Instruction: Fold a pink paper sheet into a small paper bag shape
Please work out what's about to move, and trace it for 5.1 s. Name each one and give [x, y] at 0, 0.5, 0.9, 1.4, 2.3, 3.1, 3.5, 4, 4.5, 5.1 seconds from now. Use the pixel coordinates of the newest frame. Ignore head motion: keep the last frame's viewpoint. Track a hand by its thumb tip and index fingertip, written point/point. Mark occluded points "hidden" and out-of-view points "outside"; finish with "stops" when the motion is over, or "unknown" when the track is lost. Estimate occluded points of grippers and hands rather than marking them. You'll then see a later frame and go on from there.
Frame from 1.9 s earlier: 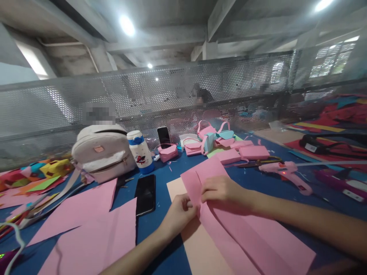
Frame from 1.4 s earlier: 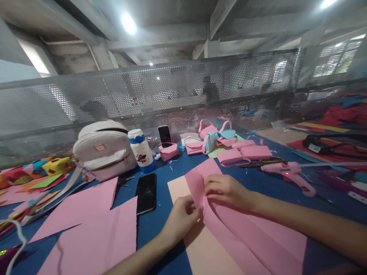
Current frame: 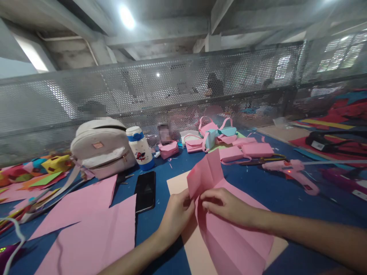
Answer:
creased pink paper sheet: [228, 220] [229, 221] [230, 209] [230, 202] [225, 200] [233, 216] [231, 211] [227, 223] [226, 224] [216, 204]
left hand: [199, 198]/[205, 198] [199, 203]/[211, 198] [205, 209]/[205, 179] [206, 210]/[209, 182] [204, 204]/[206, 179] [201, 203]/[205, 182] [200, 191]/[207, 188] [192, 185]/[188, 202] [193, 190]/[187, 196] [188, 188]/[189, 190]
right hand: [204, 205]/[200, 211] [202, 198]/[204, 206] [206, 192]/[204, 197] [206, 195]/[199, 196] [210, 188]/[220, 201] [209, 195]/[200, 201] [207, 191]/[199, 194] [208, 206]/[196, 201] [206, 207]/[192, 197] [205, 193]/[203, 191]

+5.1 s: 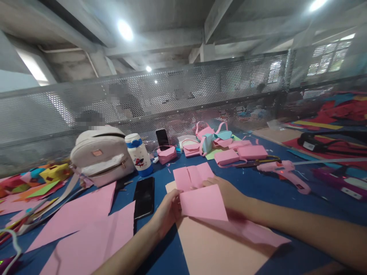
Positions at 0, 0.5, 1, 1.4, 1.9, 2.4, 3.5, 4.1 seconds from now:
creased pink paper sheet: [212, 206] [221, 221] [222, 221] [225, 223] [227, 224] [227, 227] [230, 218] [228, 214]
left hand: [185, 192]/[186, 194] [189, 189]/[190, 195] [200, 206]/[201, 187] [204, 205]/[203, 191] [200, 198]/[201, 195] [200, 197]/[204, 192] [203, 206]/[200, 185] [199, 202]/[204, 188]
right hand: [202, 196]/[200, 195] [204, 198]/[192, 187] [204, 198]/[196, 187] [203, 198]/[212, 211] [199, 236]/[209, 239] [202, 221]/[215, 225] [201, 201]/[197, 204] [201, 199]/[199, 202]

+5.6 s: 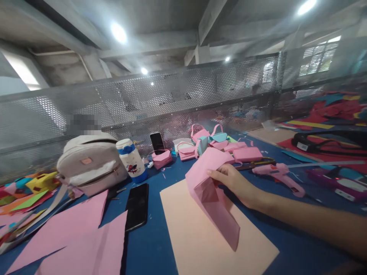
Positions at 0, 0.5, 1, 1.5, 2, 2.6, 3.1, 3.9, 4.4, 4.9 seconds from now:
creased pink paper sheet: [211, 191] [209, 190] [209, 190] [195, 180] [193, 179] [193, 184] [193, 185] [193, 181] [193, 182] [194, 193]
right hand: [203, 171]/[214, 185] [202, 171]/[212, 185] [196, 169]/[205, 181] [190, 184]/[192, 192] [188, 195]/[183, 192] [188, 193]/[186, 197] [188, 194]/[187, 199] [189, 192]/[188, 189] [191, 191]/[190, 191] [193, 189]/[191, 185]

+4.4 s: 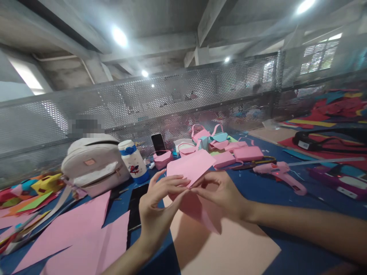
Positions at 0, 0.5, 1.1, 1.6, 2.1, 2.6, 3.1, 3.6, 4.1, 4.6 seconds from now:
creased pink paper sheet: [193, 180] [194, 191] [194, 191] [195, 192] [195, 194] [193, 192] [192, 193] [188, 193] [186, 189] [180, 178]
left hand: [186, 189]/[188, 192] [187, 191]/[190, 193] [186, 187]/[188, 187] [184, 188]/[188, 190] [187, 192]/[192, 193] [186, 190]/[188, 186] [186, 200]/[188, 190] [173, 173]/[174, 167] [172, 178]/[173, 165] [166, 177]/[166, 156]
right hand: [191, 189]/[191, 189] [192, 187]/[191, 183] [196, 181]/[195, 183] [195, 181]/[193, 182] [194, 184]/[194, 186] [197, 177]/[199, 179] [196, 181]/[198, 183] [200, 168]/[200, 169] [207, 166]/[202, 169] [209, 163]/[204, 166]

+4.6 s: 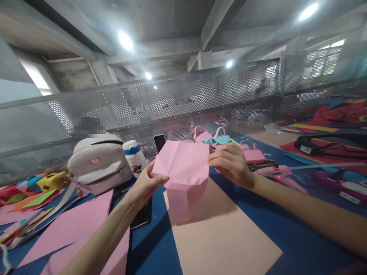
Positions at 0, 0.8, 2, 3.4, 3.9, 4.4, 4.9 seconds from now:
creased pink paper sheet: [183, 177] [186, 182] [186, 197] [192, 175] [200, 177] [217, 205] [188, 181]
left hand: [171, 176]/[170, 156] [177, 199]/[185, 184] [163, 207]/[174, 202] [177, 175]/[170, 158] [198, 195]/[186, 166] [196, 198]/[206, 189] [163, 168]/[167, 171]
right hand: [213, 164]/[207, 167] [215, 162]/[209, 166] [214, 164]/[210, 170] [212, 172]/[203, 178] [202, 182]/[197, 186] [198, 189]/[194, 192] [212, 156]/[211, 147]

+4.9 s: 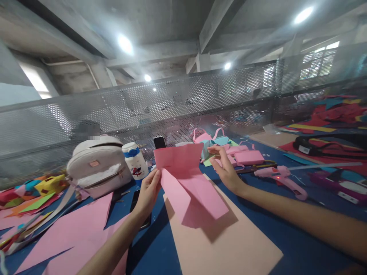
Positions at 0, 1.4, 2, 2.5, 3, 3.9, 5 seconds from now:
creased pink paper sheet: [188, 183] [186, 178] [187, 186] [186, 186] [189, 191] [191, 189] [189, 193]
left hand: [163, 170]/[167, 173] [162, 172]/[164, 170] [163, 172]/[166, 172] [163, 173]/[166, 173] [165, 174]/[169, 172] [167, 176]/[169, 177] [171, 179]/[176, 178]
right hand: [212, 158]/[210, 149] [202, 173]/[204, 162] [200, 175]/[198, 170] [199, 176]/[199, 173] [199, 177]/[200, 178] [200, 179]/[201, 178] [197, 182]/[198, 182]

